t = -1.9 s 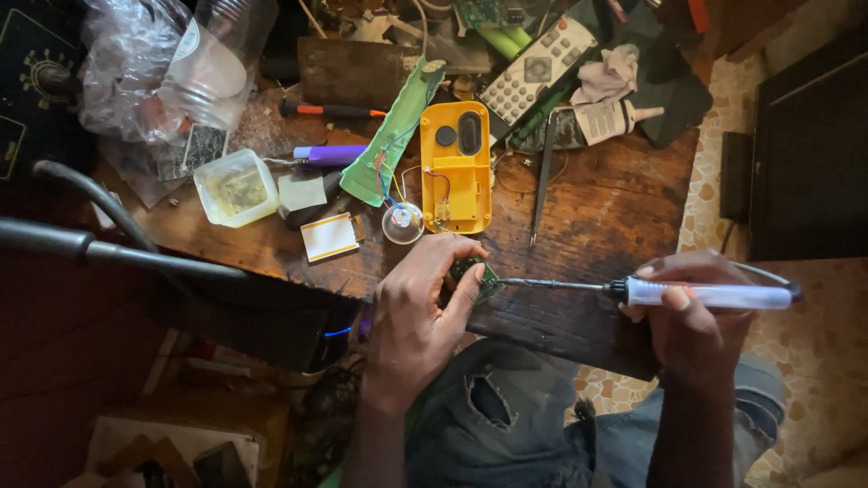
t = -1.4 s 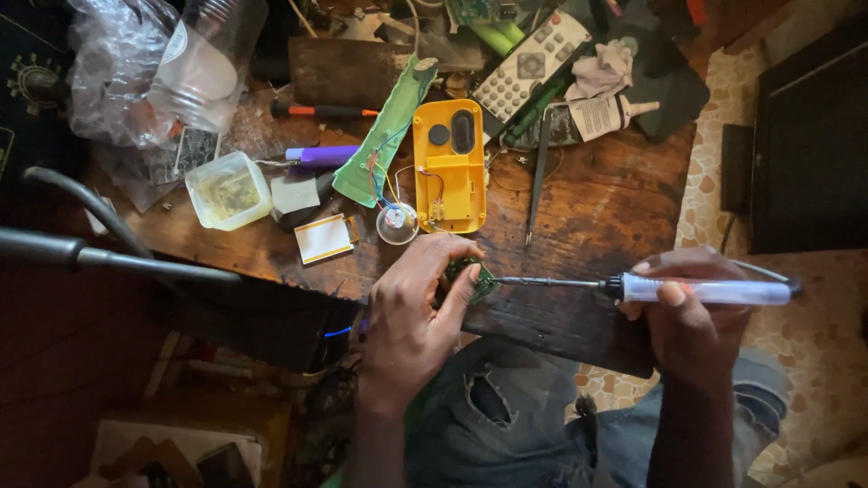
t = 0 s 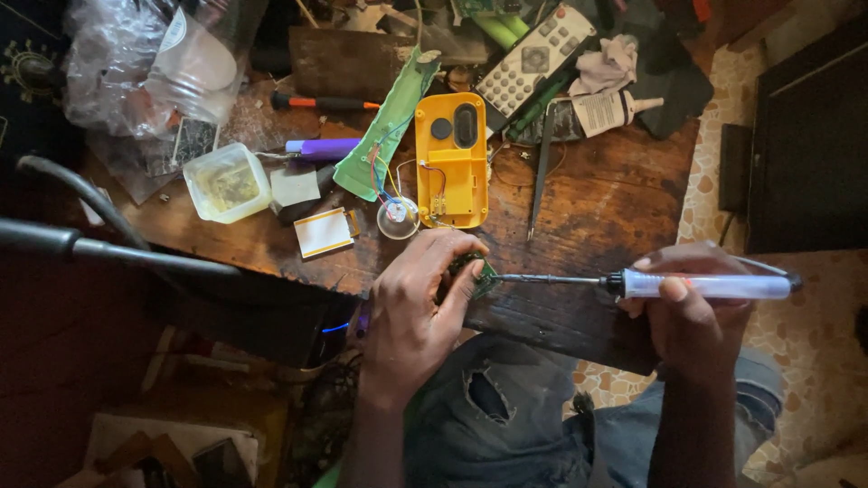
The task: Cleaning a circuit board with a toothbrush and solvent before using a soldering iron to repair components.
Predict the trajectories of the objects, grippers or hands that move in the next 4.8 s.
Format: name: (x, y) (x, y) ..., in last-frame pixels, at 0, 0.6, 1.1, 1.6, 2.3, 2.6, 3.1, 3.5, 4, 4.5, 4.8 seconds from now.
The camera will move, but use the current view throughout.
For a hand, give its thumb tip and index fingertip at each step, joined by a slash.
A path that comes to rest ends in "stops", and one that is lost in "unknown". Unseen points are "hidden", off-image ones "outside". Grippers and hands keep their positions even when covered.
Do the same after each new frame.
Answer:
soldering iron with pale lavender handle: (643, 283) (642, 284) (643, 285) (644, 283) (657, 277) (668, 269) (652, 275) (651, 273) (668, 271) (613, 379) (535, 382)
left hand: (479, 263)/(482, 254) (479, 261)/(484, 255) (477, 261)/(484, 254) (478, 260)/(483, 254) (473, 253)/(480, 240) (473, 249)/(480, 241) (476, 249)/(483, 241) (486, 257)/(492, 245) (479, 259)/(481, 248) (629, 450)/(628, 421) (573, 474)/(574, 449)
right hand: (665, 283)/(651, 269) (660, 285)/(643, 268) (661, 287)/(644, 271) (666, 283)/(647, 269) (685, 277)/(671, 264) (701, 269)/(682, 255) (680, 272)/(661, 259) (688, 273)/(666, 260) (728, 274)/(682, 262) (642, 422)/(630, 343) (602, 387)/(548, 327)

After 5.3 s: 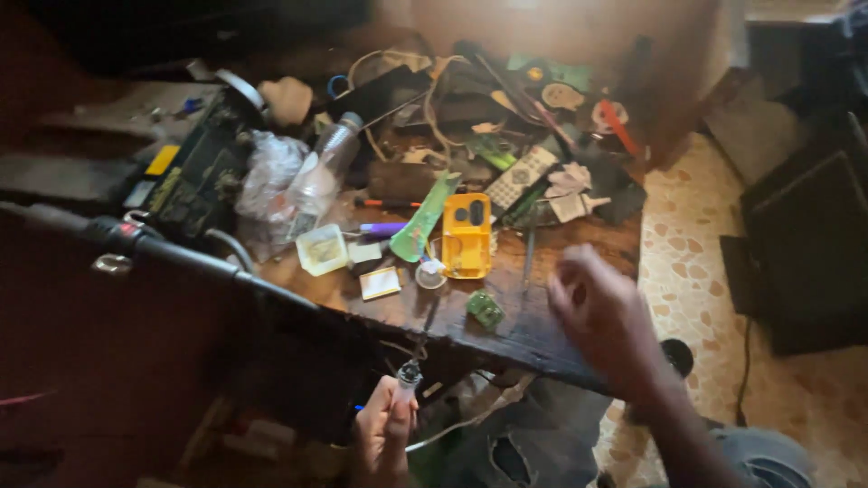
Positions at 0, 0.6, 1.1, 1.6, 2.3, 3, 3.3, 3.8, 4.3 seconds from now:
soldering iron with pale lavender handle: (408, 378) (390, 385) (387, 386) (389, 384) (394, 392) (390, 385) (390, 388) (397, 386) (401, 388)
dark metal tweezers: (529, 252) (561, 278) (460, 326) (470, 317) (481, 294) (476, 299) (473, 327) (489, 296) (479, 293)
left hand: (400, 401)/(411, 418) (384, 400)/(390, 415) (379, 395)/(393, 402) (378, 387)/(397, 365) (381, 391)/(393, 370) (377, 392)/(403, 378) (380, 392)/(410, 383) (391, 395)/(411, 382) (411, 402)/(404, 410)
right hand: (552, 289)/(556, 283) (540, 304)/(543, 306) (472, 350)/(469, 342) (476, 331)/(476, 315) (470, 325)/(478, 310) (492, 310)/(481, 300) (483, 325)/(477, 310) (487, 321)/(495, 318) (479, 317)/(492, 313)

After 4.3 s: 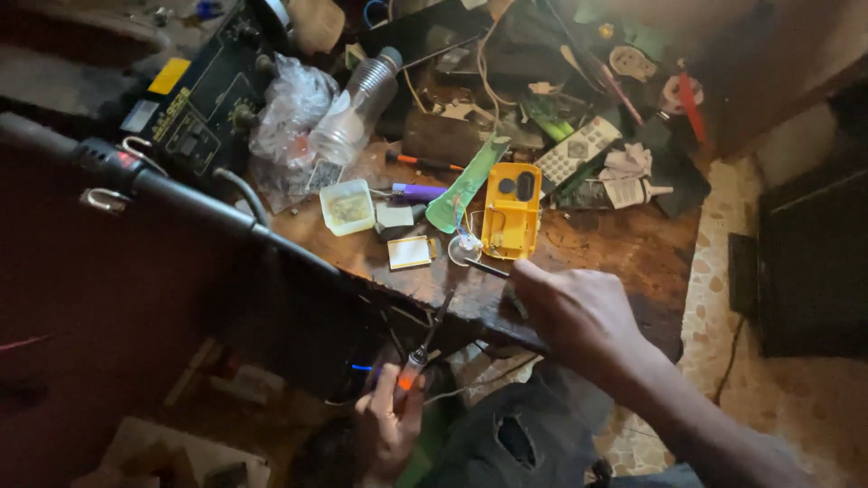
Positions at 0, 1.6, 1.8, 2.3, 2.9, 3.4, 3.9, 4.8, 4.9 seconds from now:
soldering iron with pale lavender handle: (414, 365) (591, 351) (758, 418) (758, 309) (675, 290) (653, 287) (662, 294) (680, 293) (681, 293)
dark metal tweezers: (506, 275) (601, 258) stops
left hand: (423, 381)/(413, 388) (615, 408)/(598, 371) outside/(785, 460) (709, 417)/(686, 363) (544, 330)/(510, 270) (536, 303)/(520, 270) (517, 363)/(508, 274) (276, 300)/(337, 232) (285, 296)/(347, 228)
right hand: (512, 305)/(526, 302) outside outside/(725, 484) (828, 365)/(783, 310) (711, 296)/(686, 281) (670, 287)/(656, 283) (667, 294)/(672, 290) (693, 292)/(689, 285) (696, 293)/(690, 286)

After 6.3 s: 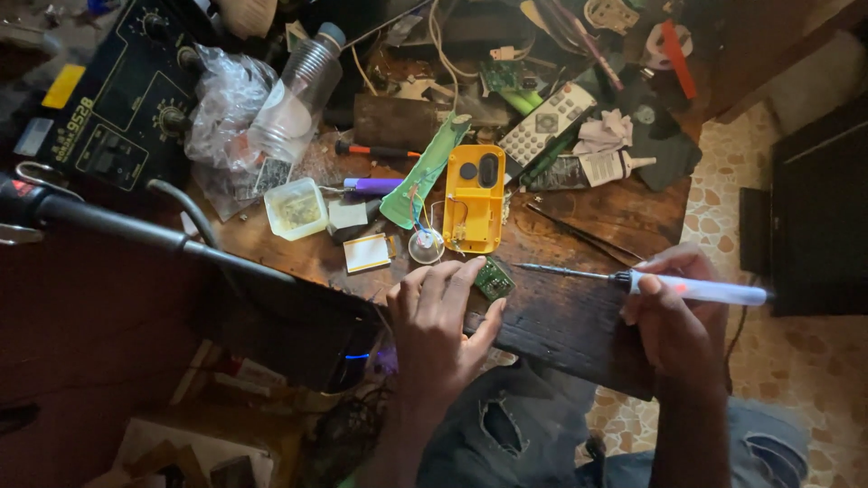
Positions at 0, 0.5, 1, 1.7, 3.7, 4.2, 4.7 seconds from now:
soldering iron with pale lavender handle: (639, 282) (624, 282) (621, 281) (622, 282) (665, 299) (664, 297) (647, 283)
left hand: (499, 300)/(481, 261) (477, 296)/(477, 251) stops
right hand: (645, 282)/(651, 274) (625, 280)/(630, 272) (619, 278)/(623, 269) (617, 278)/(622, 270) (673, 299)/(667, 290) (673, 299)/(665, 293) (649, 285)/(652, 285)

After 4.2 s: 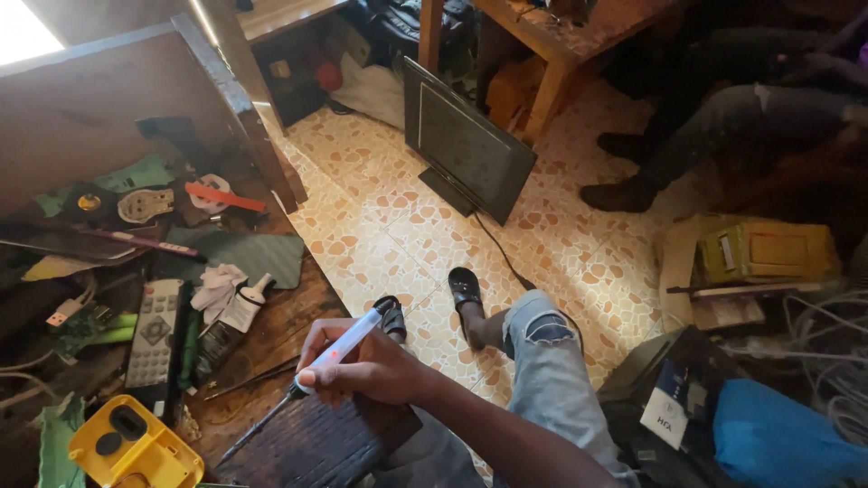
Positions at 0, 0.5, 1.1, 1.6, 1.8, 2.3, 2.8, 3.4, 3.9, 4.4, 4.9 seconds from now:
soldering iron with pale lavender handle: (304, 381) (295, 377) (314, 362) (310, 363) (304, 370) (303, 387) (307, 385) (314, 375) (302, 383) (299, 385) (304, 380)
right hand: (302, 381)/(310, 371) (294, 379)/(303, 372) (315, 362)/(317, 353) (309, 360)/(309, 357) (300, 372)/(308, 363) (297, 389)/(305, 379) (299, 389)/(306, 377) (311, 377)/(312, 366) (299, 384)/(298, 374) (293, 386)/(298, 381) (299, 381)/(304, 371)

